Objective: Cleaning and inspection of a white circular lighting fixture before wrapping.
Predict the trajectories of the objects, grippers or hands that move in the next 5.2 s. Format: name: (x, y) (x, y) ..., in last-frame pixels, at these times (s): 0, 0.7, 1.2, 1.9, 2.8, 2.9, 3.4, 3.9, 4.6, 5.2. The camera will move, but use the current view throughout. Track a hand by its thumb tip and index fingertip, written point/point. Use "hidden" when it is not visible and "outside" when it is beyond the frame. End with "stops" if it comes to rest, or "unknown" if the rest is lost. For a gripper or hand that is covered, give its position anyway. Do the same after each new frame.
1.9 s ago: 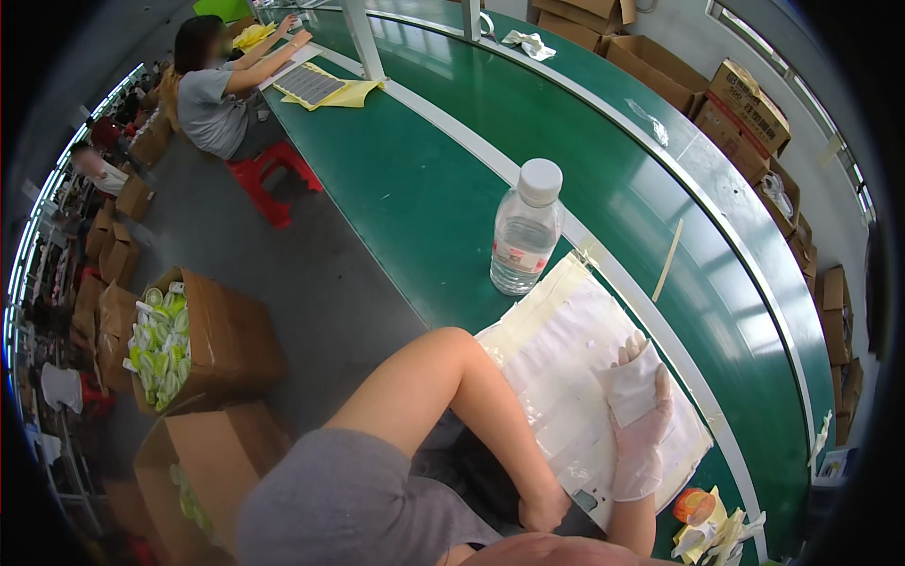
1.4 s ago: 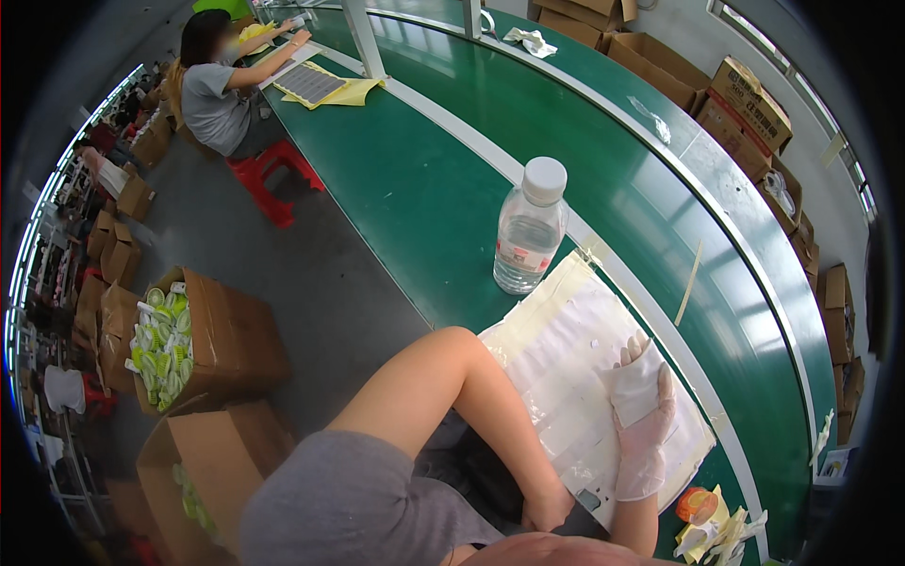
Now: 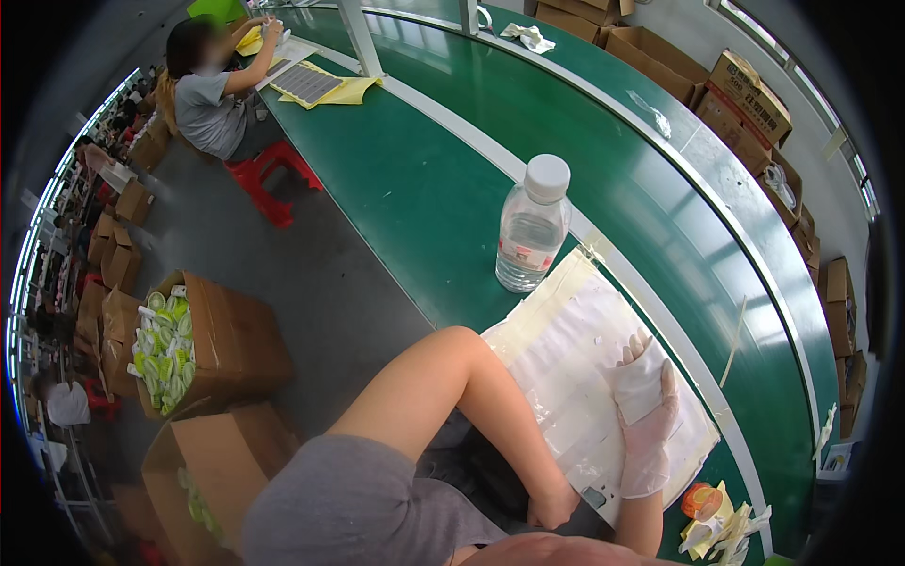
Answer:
white wiping cloth: (638, 383) (636, 382) (635, 381) (634, 377) (636, 372) (637, 371) (645, 363) (641, 372) stops
left hand: (530, 525)/(541, 513) (528, 526)/(540, 515) (528, 526)/(537, 515) (520, 524)/(529, 513) (522, 510)/(526, 503) (523, 511)/(527, 504) (744, 559)/outside outside (715, 545)/(656, 565) unknown

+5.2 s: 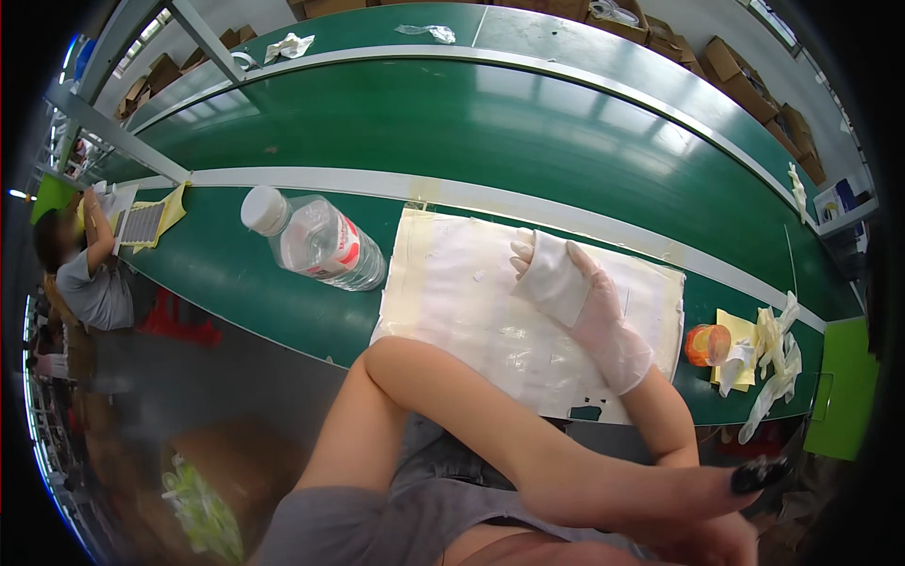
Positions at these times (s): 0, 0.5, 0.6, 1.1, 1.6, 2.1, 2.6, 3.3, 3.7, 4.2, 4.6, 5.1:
white wiping cloth: (553, 280) (550, 281) (549, 281) (546, 279) (549, 278) (545, 282) (545, 285) (545, 287) (547, 287) (544, 285) (538, 285) (535, 286)
left hand: (760, 518)/outside (639, 510)/(619, 514) (630, 501)/(612, 507) (568, 457)/(574, 451) (567, 458)/(574, 453) (543, 442)/(551, 434) (542, 431)/(552, 423) (543, 435)/(552, 421) (539, 438)/(550, 423) (536, 474)/(541, 451) (545, 468)/(550, 450) (545, 468)/(549, 452)

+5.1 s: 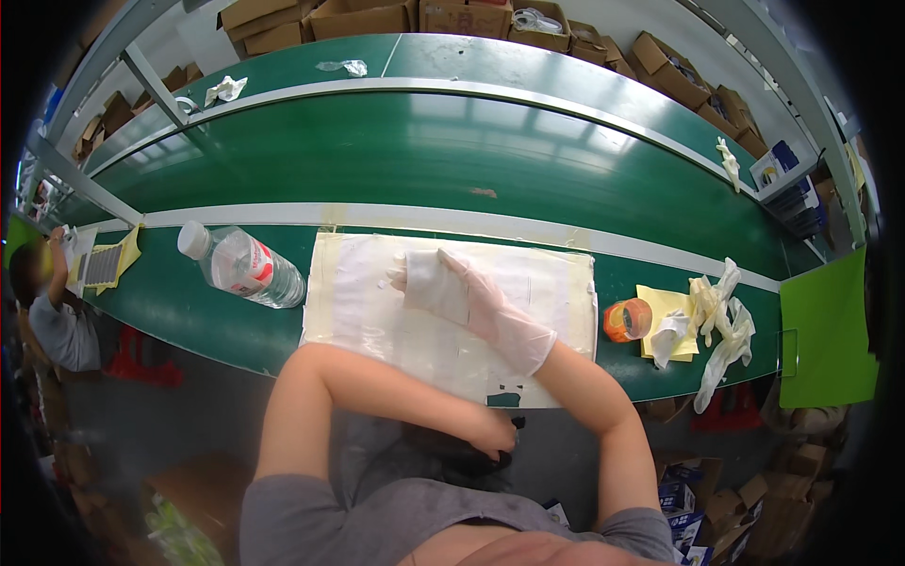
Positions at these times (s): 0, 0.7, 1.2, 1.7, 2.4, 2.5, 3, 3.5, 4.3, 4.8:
left hand: (491, 463)/(494, 448) (492, 465)/(489, 450) (496, 459)/(505, 440) (499, 461)/(498, 443) (487, 458)/(498, 444) (485, 450)/(494, 443) (503, 447)/(504, 442) (511, 454)/(514, 450) (509, 469)/(513, 463) (506, 461)/(507, 456)

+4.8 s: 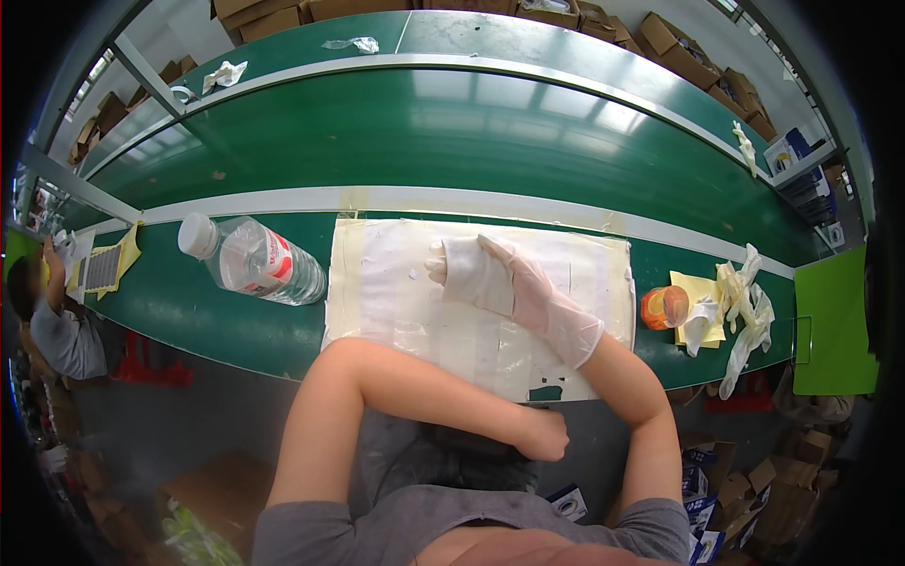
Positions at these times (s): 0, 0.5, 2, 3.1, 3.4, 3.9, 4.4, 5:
left hand: (537, 452)/(538, 447) (642, 454)/(655, 480) (590, 524)/(703, 517) outside outside (265, 535)/(289, 565) (272, 533)/outside (279, 525)/(293, 565)

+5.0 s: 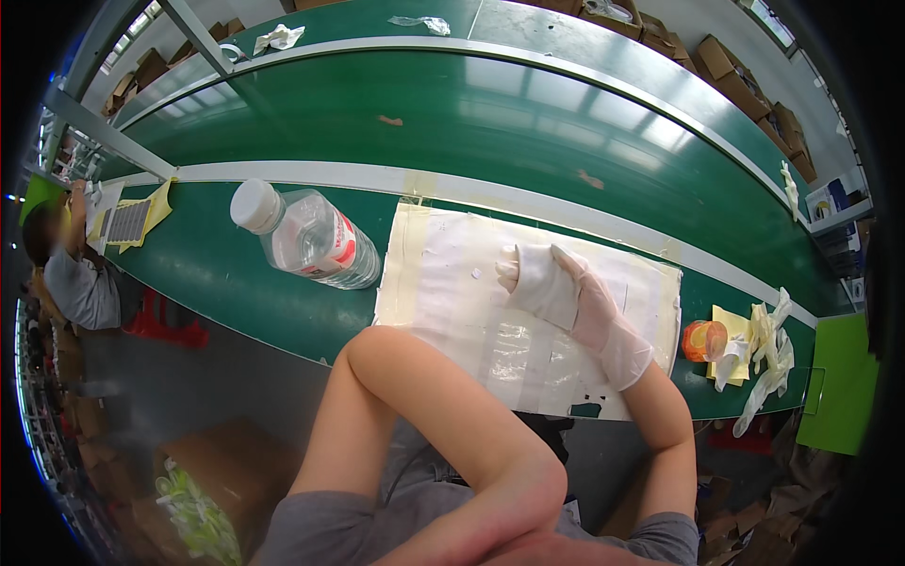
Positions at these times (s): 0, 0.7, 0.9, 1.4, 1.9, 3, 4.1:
left hand: (328, 541)/outside (339, 526)/outside (339, 527)/outside (350, 548)/outside outside outside outside

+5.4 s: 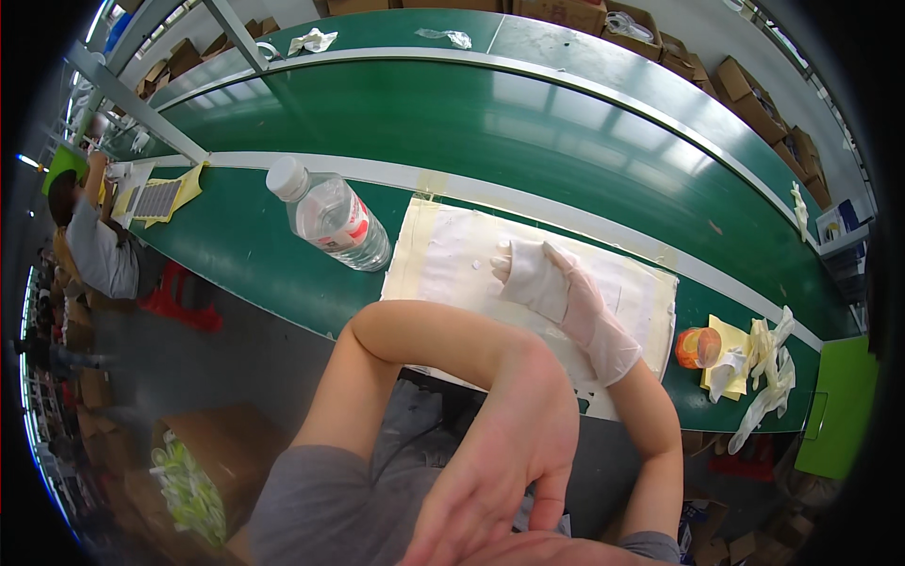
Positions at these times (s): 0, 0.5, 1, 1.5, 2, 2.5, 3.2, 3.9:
left hand: (544, 539)/outside (539, 541)/outside outside (548, 538)/outside (528, 519)/outside (544, 525)/outside (545, 537)/outside (470, 506)/outside

